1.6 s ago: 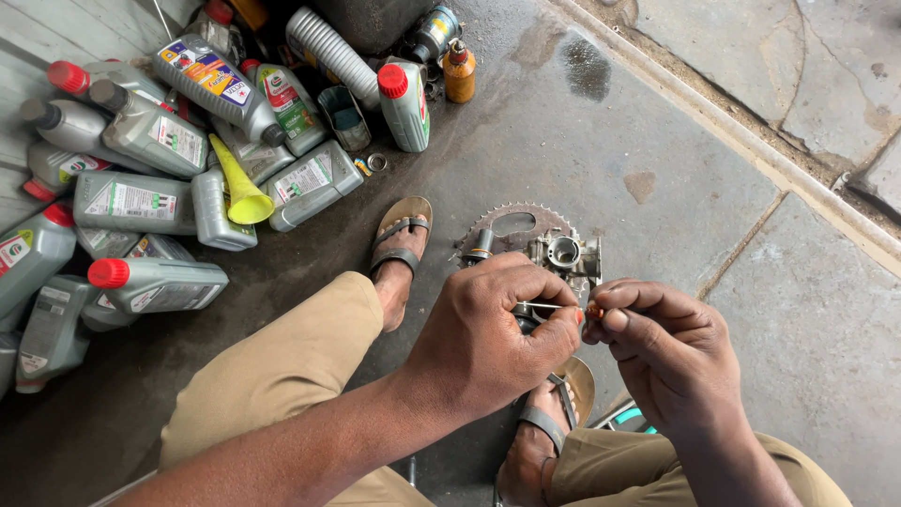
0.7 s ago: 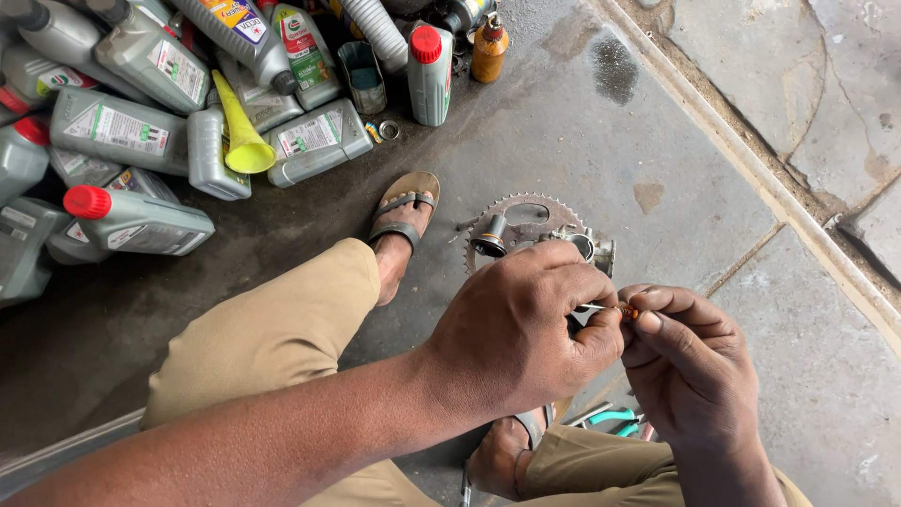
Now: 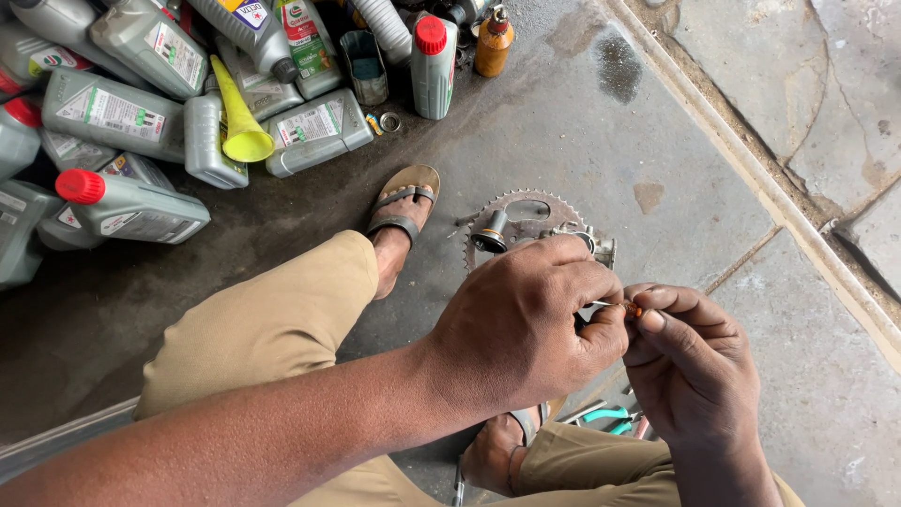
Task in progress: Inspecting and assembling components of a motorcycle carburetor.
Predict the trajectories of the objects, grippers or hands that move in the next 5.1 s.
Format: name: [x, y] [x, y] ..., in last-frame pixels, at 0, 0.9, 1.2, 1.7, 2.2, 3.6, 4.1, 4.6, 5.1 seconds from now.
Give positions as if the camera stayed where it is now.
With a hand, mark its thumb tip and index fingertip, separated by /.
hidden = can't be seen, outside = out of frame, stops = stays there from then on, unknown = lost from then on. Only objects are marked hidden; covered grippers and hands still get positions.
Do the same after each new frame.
small orange plastic needle retainer: [636, 311] [636, 311] [634, 309] [623, 304] [628, 305] [620, 308] [620, 320] [613, 327] [618, 331]
left hand: [615, 315]/[604, 300] [613, 320]/[599, 309] [609, 317]/[590, 312] [607, 310]/[600, 299] [621, 313]/[615, 299] [604, 319]/[611, 306] [601, 327]/[616, 310] [596, 334]/[628, 316] [591, 340]/[623, 322]
right hand: [660, 320]/[647, 301] [661, 319]/[644, 300] [658, 320]/[647, 304] [646, 318]/[643, 297] [643, 319]/[639, 304] [630, 322]/[636, 302] [625, 332]/[645, 314] [611, 338]/[606, 324] [615, 340]/[623, 325]

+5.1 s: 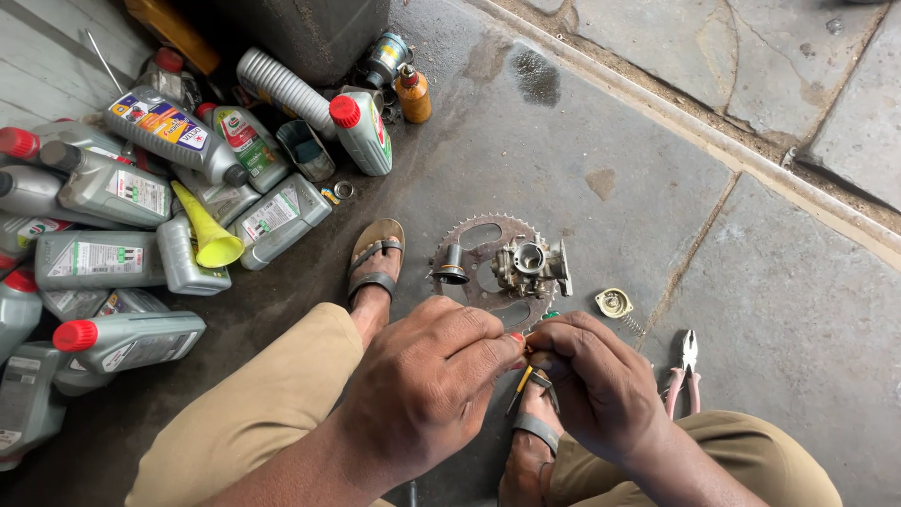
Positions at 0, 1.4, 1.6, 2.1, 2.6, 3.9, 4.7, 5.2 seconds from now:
thin metal jet needle: hidden hidden [526, 340] [527, 339] [526, 340] [533, 340] [510, 347] [496, 351]
small orange plastic needle retainer: [528, 348] [531, 337] [532, 338] [533, 336] [532, 337] [537, 331] [529, 334] [524, 337]
left hand: [500, 365]/[517, 342] [504, 356]/[518, 333] [507, 354]/[518, 332] [516, 351]/[519, 326] [515, 352]/[519, 330] [519, 351]/[520, 329] [523, 355]/[523, 340] [515, 353]/[510, 348]
right hand: [539, 355]/[537, 339] [549, 350]/[529, 334] [548, 349]/[532, 332] [546, 349]/[530, 333] [544, 350]/[533, 330] [553, 345]/[548, 321] [543, 344]/[538, 327] [544, 352]/[538, 331]

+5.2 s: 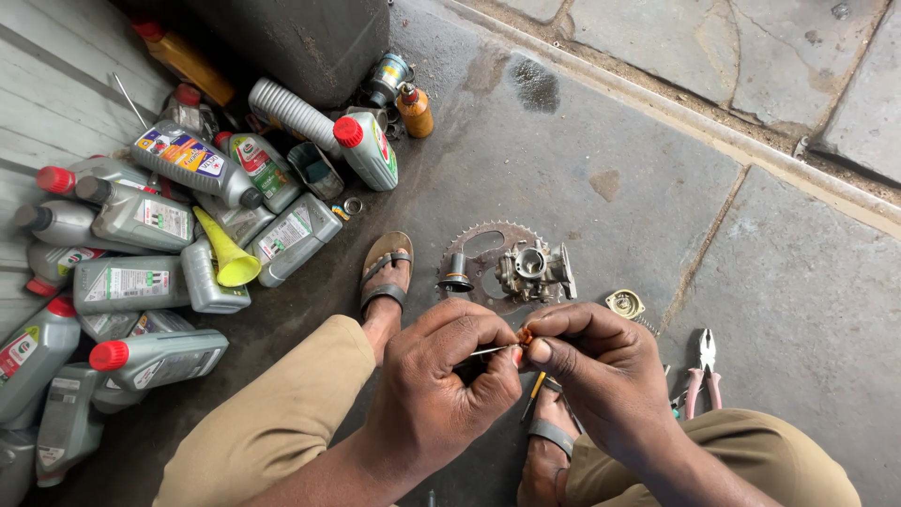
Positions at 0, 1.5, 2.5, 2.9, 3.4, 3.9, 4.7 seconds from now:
thin metal jet needle: [491, 351] [517, 335] [525, 339] [527, 342] [526, 325] [526, 310] [514, 325]
carburetor slide with wide black rubber diaphragm: hidden [492, 388] [494, 390] [498, 395] [494, 398] [479, 350] [479, 321]
left hand: [510, 351]/[505, 346] [505, 342]/[517, 333] [508, 344]/[523, 336] [517, 348]/[530, 338] [519, 355]/[532, 348] [472, 289]/[510, 302] [436, 319]/[469, 268]
right hand: [545, 350]/[539, 330] [572, 328]/[556, 320] [546, 357]/[545, 322] [544, 354]/[544, 332] [539, 367]/[535, 341] [563, 323]/[564, 312] [550, 332]/[552, 322]

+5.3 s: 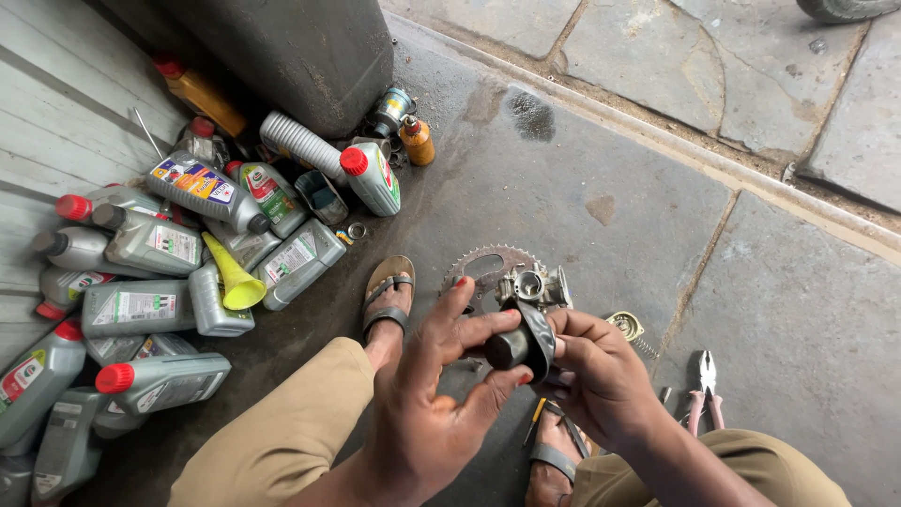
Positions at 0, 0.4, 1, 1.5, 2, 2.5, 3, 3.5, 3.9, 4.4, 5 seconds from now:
carburetor slide with wide black rubber diaphragm: [527, 345] [528, 363] [494, 338] [499, 346] [495, 350] [502, 344] [517, 348] [517, 332] [518, 352] [515, 353] [518, 360]
left hand: [514, 373]/[464, 282] [519, 398]/[453, 311] [485, 424]/[443, 352] [471, 430]/[433, 360] [442, 451]/[421, 382] [446, 442]/[412, 363] [483, 390]/[476, 342] [468, 342]/[481, 329] [479, 350]/[492, 341] stops
right hand: [552, 339]/[545, 342] [551, 342]/[538, 346] [575, 344]/[530, 338] [578, 344]/[542, 341] [574, 362]/[546, 354] [578, 357]/[552, 345] [554, 333]/[526, 339] [557, 333]/[546, 336] [538, 362]/[539, 345] [533, 374]/[532, 350] [526, 392]/[522, 357]

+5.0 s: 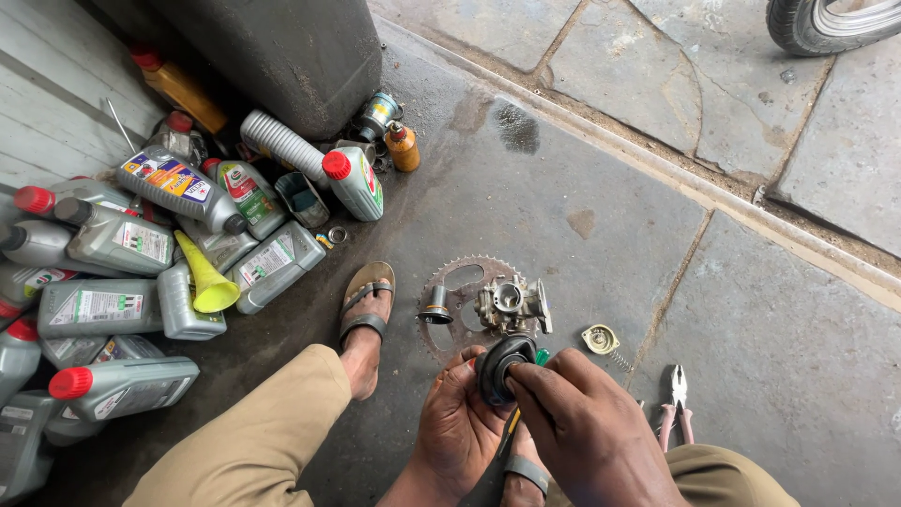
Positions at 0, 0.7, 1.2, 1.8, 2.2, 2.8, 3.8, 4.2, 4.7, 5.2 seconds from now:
carburetor slide with wide black rubber diaphragm: [507, 370] [505, 368] [506, 364] [504, 362] [500, 364] [493, 365] [482, 362] [480, 357] stops
left hand: [470, 361]/[484, 352] [466, 358]/[482, 350] [457, 346]/[485, 347] [457, 343]/[484, 349] [454, 343]/[486, 349] [455, 347]/[485, 351] [441, 340]/[471, 332] [441, 341]/[449, 312] [440, 341]/[452, 316] [437, 341]/[462, 320]
right hand: [514, 403]/[511, 369] [516, 400]/[509, 365] [519, 403]/[512, 366] [519, 400]/[513, 360] [528, 391]/[524, 362] [540, 370]/[535, 345] [549, 323]/[534, 303] [546, 319]/[528, 305] [557, 304]/[529, 302] [556, 304]/[530, 299]

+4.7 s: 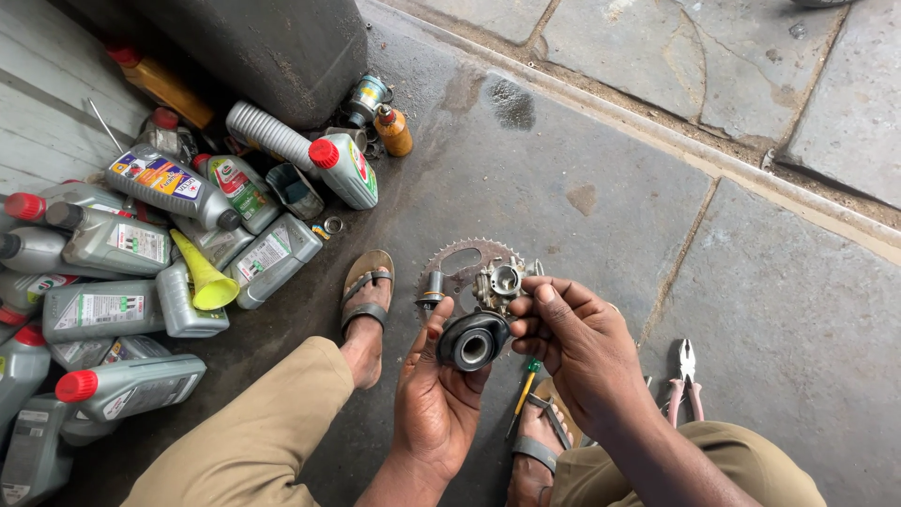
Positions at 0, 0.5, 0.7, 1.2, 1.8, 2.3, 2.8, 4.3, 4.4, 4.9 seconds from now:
carburetor slide with wide black rubber diaphragm: [473, 342] [469, 342] [465, 338] [466, 336] [463, 332] [462, 334] [465, 337] [448, 332] [447, 333] [461, 343]
left hand: [432, 332]/[447, 305] [430, 332]/[456, 309] [432, 331]/[454, 309] [437, 333]/[453, 313] [431, 330]/[448, 310] [434, 332]/[453, 312] [428, 330]/[450, 312] [420, 332]/[430, 312] [416, 331]/[427, 316] [419, 325]/[446, 317]
right hand: [550, 288]/[522, 287] [549, 288]/[524, 284] [540, 295]/[512, 292] [539, 299]/[515, 294] [531, 304]/[506, 305] [494, 344]/[497, 327] [502, 371]/[469, 341] [529, 299]/[515, 300] [529, 299]/[517, 299] [536, 295]/[521, 294]

